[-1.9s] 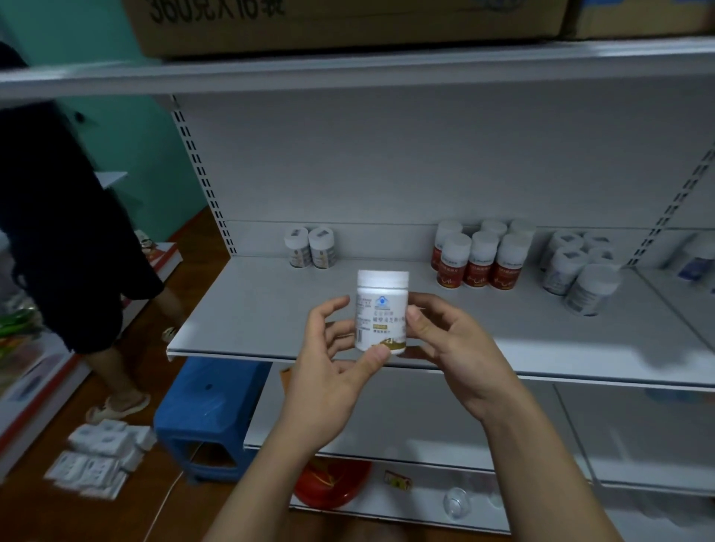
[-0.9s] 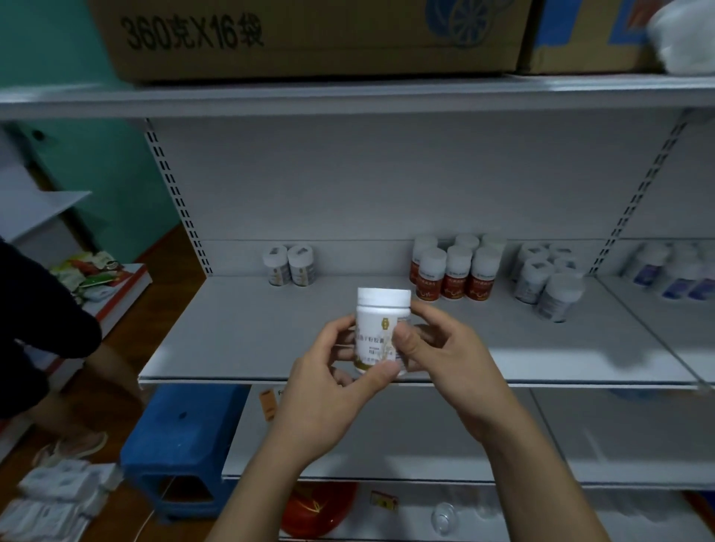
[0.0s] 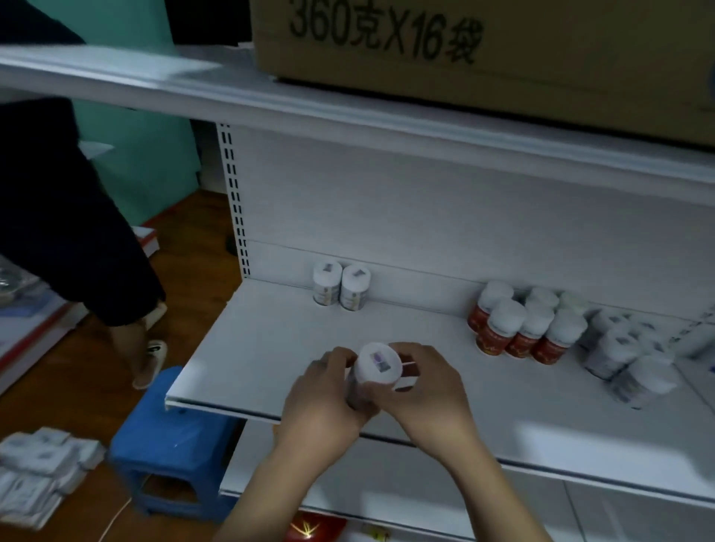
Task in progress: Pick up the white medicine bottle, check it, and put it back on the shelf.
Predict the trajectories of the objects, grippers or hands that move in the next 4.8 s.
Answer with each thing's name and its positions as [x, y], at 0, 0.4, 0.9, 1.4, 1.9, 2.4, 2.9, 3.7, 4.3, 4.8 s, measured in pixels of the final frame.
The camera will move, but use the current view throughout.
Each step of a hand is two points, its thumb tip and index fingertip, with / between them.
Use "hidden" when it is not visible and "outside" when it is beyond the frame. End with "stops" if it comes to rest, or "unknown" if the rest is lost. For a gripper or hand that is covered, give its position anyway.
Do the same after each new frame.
white medicine bottle with gold trim: [373, 374] [383, 303] [377, 290] stops
white medicine bottle with gold trim: [354, 287] [354, 287] [354, 287] [354, 287] [351, 285] [356, 307] [356, 331] [358, 341] [341, 346] [346, 346]
left hand: [380, 396]/[359, 354] [323, 343]/[306, 316] [312, 342]/[300, 314] [328, 339]/[315, 316] [337, 329]/[323, 303] [350, 325]/[335, 277] [360, 373]/[347, 279] [361, 385]/[342, 293] [355, 407]/[326, 303] [343, 400]/[325, 305]
right hand: [360, 386]/[379, 354] [376, 302]/[394, 288] [374, 293]/[388, 284] [344, 283]/[361, 268] [347, 280]/[361, 269] [369, 293]/[378, 291] [373, 302]/[368, 297] [368, 329]/[367, 306] [349, 334]/[335, 320] [354, 335]/[343, 325]

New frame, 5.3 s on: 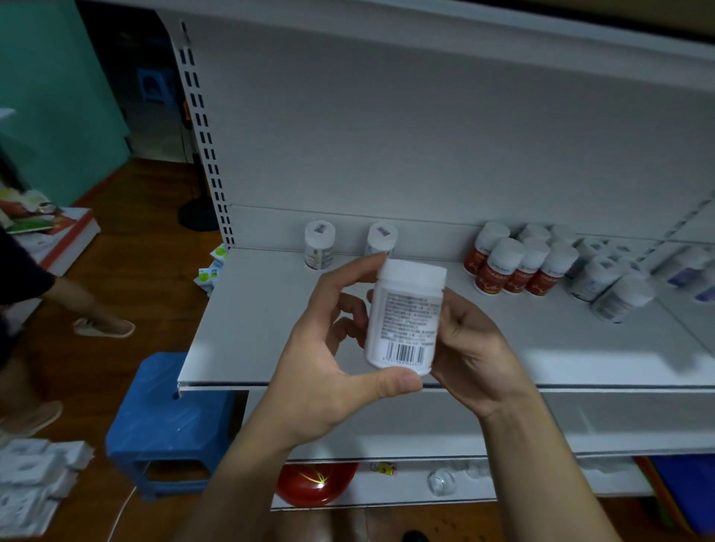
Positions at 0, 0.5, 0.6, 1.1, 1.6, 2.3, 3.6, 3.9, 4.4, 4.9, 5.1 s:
white medicine bottle with gold trim: [406, 316] [426, 324] [421, 320] [404, 321] [399, 317] [450, 334] [543, 312] [564, 306] [566, 312] [514, 324] [494, 327]
left hand: [419, 374]/[386, 259] [435, 381]/[405, 269] [441, 373]/[408, 265] [431, 367]/[397, 281] [419, 361]/[388, 278] [467, 372]/[436, 298] [561, 355]/[512, 291] [591, 340]/[531, 291] [601, 350]/[547, 295] [541, 356]/[487, 315] [485, 371]/[463, 306]
right hand: [424, 295]/[382, 278] [448, 302]/[408, 278] [445, 307]/[409, 282] [436, 300]/[401, 285] [421, 301]/[398, 275] [464, 319]/[446, 281] [565, 307]/[532, 281] [569, 309]/[535, 278] [570, 314]/[539, 287] [510, 346]/[493, 299] [505, 365]/[491, 307]

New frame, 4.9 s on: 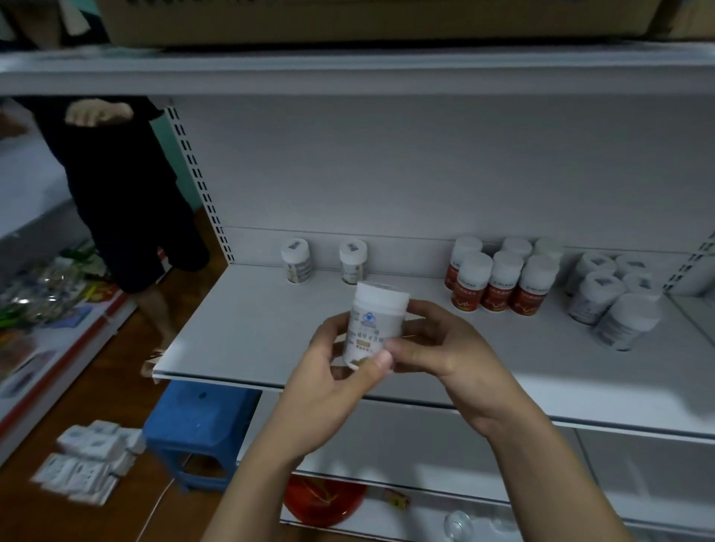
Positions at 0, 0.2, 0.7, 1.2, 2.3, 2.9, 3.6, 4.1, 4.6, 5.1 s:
white medicine bottle with gold trim: [375, 326] [365, 330] [330, 312] [336, 301] [367, 262] stops
white medicine bottle with gold trim: [296, 260] [296, 260] [296, 260] [296, 260] [296, 260] [292, 261] [295, 289] [319, 300] [380, 336] [410, 367]
left hand: [392, 359]/[370, 319] [369, 375]/[350, 311] [334, 341]/[323, 299] [326, 328]/[315, 285] [288, 301]/[276, 272] [263, 295]/[254, 268] [281, 329]/[273, 232] [325, 350]/[307, 247] [402, 401]/[375, 275] [449, 447]/[421, 306]
right hand: [378, 349]/[386, 305] [373, 368]/[368, 311] [340, 301]/[342, 277] [325, 302]/[340, 281] [355, 264]/[369, 249] [276, 251]/[300, 235] [290, 267]/[306, 244] [304, 291]/[315, 267] [379, 341]/[375, 292] [422, 371]/[383, 329]

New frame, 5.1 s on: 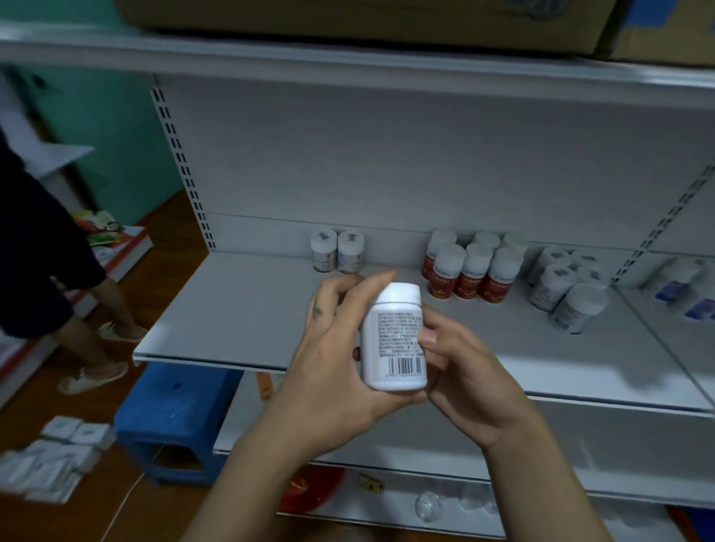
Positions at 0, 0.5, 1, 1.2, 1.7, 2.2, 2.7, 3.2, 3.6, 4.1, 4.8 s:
white medicine bottle with gold trim: [393, 336] [342, 313] [297, 293] [280, 299] [241, 304] [275, 289] [298, 281] [286, 286] [277, 284] [271, 293] [269, 320]
left hand: [427, 401]/[405, 277] [381, 357]/[321, 241] [287, 333]/[278, 266] [289, 353]/[265, 269] [259, 353]/[224, 269] [292, 331]/[263, 262] [296, 312]/[266, 258] [295, 314]/[269, 274] [252, 294]/[258, 272] [260, 295]/[265, 279] [277, 344]/[264, 305]
right hand: [405, 334]/[370, 302] [351, 314]/[348, 282] [322, 298]/[323, 263] [303, 304]/[304, 274] [263, 292]/[261, 287] [280, 304]/[290, 280] [308, 283]/[308, 264] [285, 302]/[299, 270] [278, 280]/[290, 264] [283, 280]/[283, 264] [265, 318]/[275, 289]

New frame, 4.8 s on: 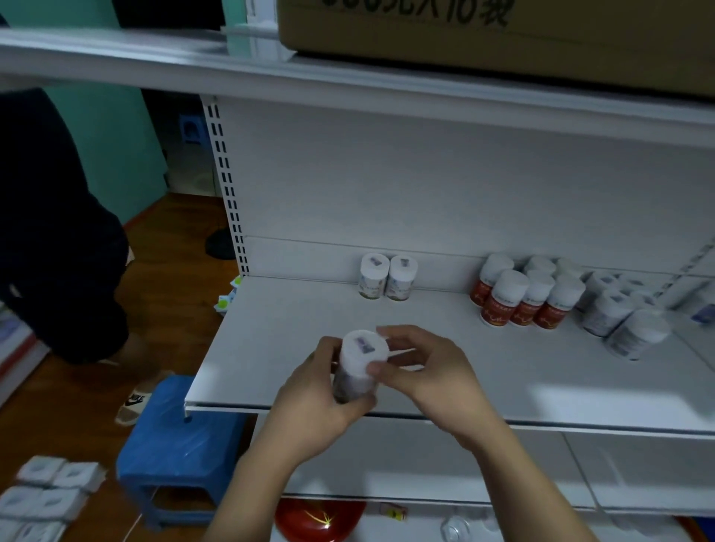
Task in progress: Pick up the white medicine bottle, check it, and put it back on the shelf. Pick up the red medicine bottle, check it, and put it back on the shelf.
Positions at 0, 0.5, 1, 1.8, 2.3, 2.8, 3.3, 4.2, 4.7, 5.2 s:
white medicine bottle with gold trim: [360, 365] [342, 331] [336, 275] [347, 273] stops
red medicine bottle with white cap: [560, 302] [560, 302] [560, 302] [560, 302] [560, 302] [560, 302] [566, 301] [615, 356] outside [708, 351]
left hand: [378, 394]/[356, 349] [335, 364]/[315, 321] [319, 340]/[306, 305] [338, 331]/[325, 289] [459, 336]/[451, 290] [546, 356]/[534, 308] [583, 340]/[559, 301] [660, 386]/[618, 317] outside outside
right hand: [370, 368]/[374, 333] [335, 331]/[344, 313] [331, 269]/[340, 259] [338, 300]/[353, 277] [491, 365]/[510, 336] [561, 349]/[574, 325] [576, 297]/[580, 293] [643, 339]/[643, 320] outside outside

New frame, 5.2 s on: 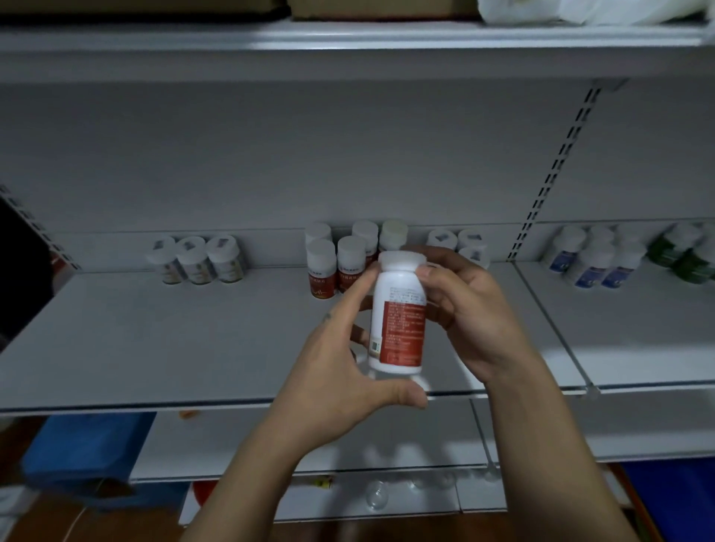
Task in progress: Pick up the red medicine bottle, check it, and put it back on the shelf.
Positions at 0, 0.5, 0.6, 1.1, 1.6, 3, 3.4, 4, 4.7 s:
red medicine bottle with white cap: [399, 313] [405, 320] [409, 321] [433, 318] [436, 314] [402, 326] [402, 332] [402, 316] [405, 329]
left hand: [442, 405]/[385, 259] [453, 377]/[407, 278] [452, 372]/[406, 279] [490, 397]/[436, 288] [468, 377]/[434, 281] [429, 377]/[397, 303] [416, 386]/[391, 308] [423, 354]/[391, 294] [417, 359]/[396, 308]
right hand: [409, 270]/[404, 256] [401, 277]/[406, 253] [416, 271]/[409, 258] [451, 276]/[443, 259] [463, 265]/[452, 254] [423, 291]/[416, 267] [418, 321]/[406, 266] [432, 278]/[415, 278] [414, 370]/[409, 306]

